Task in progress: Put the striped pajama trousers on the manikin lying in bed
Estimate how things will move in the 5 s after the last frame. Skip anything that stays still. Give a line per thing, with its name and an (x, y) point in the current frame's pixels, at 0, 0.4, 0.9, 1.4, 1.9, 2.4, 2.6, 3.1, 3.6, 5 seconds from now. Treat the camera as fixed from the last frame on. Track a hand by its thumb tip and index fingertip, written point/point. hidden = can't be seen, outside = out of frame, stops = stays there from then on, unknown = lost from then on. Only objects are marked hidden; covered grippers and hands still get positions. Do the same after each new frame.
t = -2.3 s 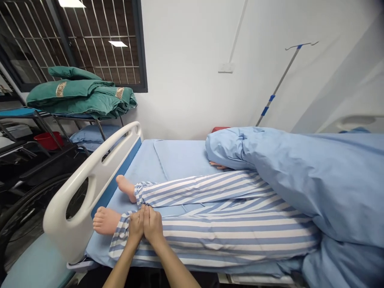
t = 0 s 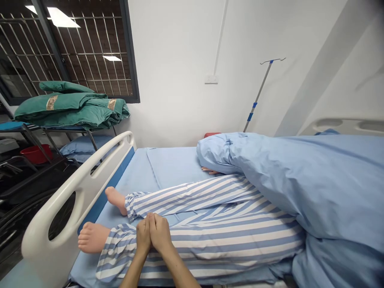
left hand: (151, 214)/(154, 226) (154, 212)/(155, 225) (157, 212)/(159, 224) (158, 214)/(160, 227) (165, 208)/(165, 223) (164, 211)/(166, 224) (168, 212)/(170, 223) (173, 209)/(175, 221) (179, 207)/(180, 221) (187, 208)/(189, 222)
right hand: (152, 214)/(148, 225) (156, 214)/(150, 224) (160, 212)/(156, 224) (161, 214)/(157, 226) (169, 212)/(164, 224) (168, 212)/(163, 223) (170, 214)/(166, 226) (176, 212)/(171, 224) (184, 210)/(180, 221) (192, 210)/(191, 221)

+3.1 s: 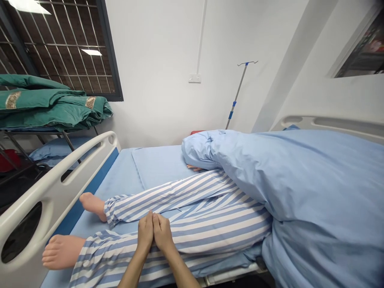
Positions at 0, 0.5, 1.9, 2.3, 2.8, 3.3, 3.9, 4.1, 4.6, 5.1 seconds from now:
left hand: (153, 209)/(155, 221) (159, 206)/(160, 220) (167, 207)/(170, 220) (170, 208)/(174, 216) (179, 205)/(180, 218) (183, 209)/(185, 222) (185, 209)/(187, 222) (190, 204)/(191, 218) (192, 209)/(195, 219) (194, 210)/(199, 220)
right hand: (155, 212)/(151, 224) (164, 209)/(160, 220) (172, 207)/(171, 218) (173, 207)/(172, 218) (180, 209)/(174, 217) (186, 206)/(185, 216) (188, 209)/(184, 218) (195, 207)/(190, 218) (195, 207)/(193, 217) (200, 205)/(199, 218)

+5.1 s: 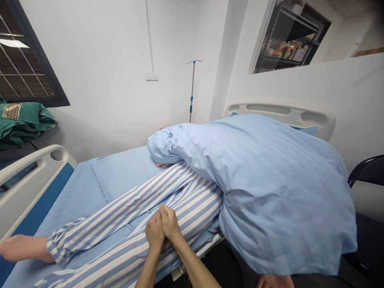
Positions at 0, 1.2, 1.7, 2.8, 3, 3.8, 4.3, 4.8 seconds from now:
left hand: (157, 212)/(163, 220) (163, 209)/(170, 215) (170, 201)/(173, 216) (175, 199)/(179, 211) (180, 189)/(181, 204) (179, 194)/(185, 203) (186, 184)/(187, 197) (186, 190)/(191, 198)
right hand: (160, 206)/(161, 218) (165, 203)/(167, 214) (174, 201)/(174, 213) (178, 200)/(177, 210) (185, 195)/(183, 205) (182, 192)/(182, 202) (191, 187)/(190, 198) (187, 186)/(189, 196)

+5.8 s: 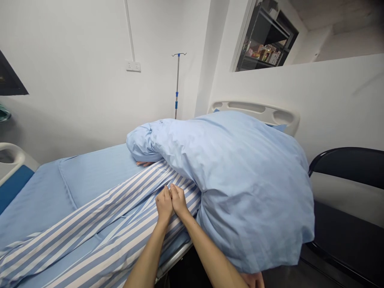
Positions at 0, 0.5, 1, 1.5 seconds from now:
left hand: (167, 187)/(172, 197) (168, 188)/(174, 191) (175, 182)/(180, 193) (177, 186)/(183, 195)
right hand: (171, 185)/(172, 195) (170, 186)/(171, 195) (179, 181)/(180, 191) (178, 180)/(180, 189)

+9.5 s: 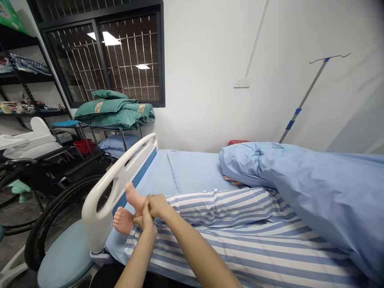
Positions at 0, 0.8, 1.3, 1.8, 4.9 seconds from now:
manikin leg: (201, 207) (218, 188) (243, 165) (208, 191) (199, 198)
blue and white striped pajama trousers: (231, 235) (231, 235) (231, 235) (231, 235) (225, 225)
left hand: (150, 199)/(143, 207) (163, 160)/(154, 163) (222, 95)/(192, 95) (160, 167)/(153, 166) unknown
right hand: (149, 209)/(149, 201) (162, 175)/(159, 168) (215, 113)/(209, 111) (158, 178)/(157, 169) (162, 196)/(160, 191)

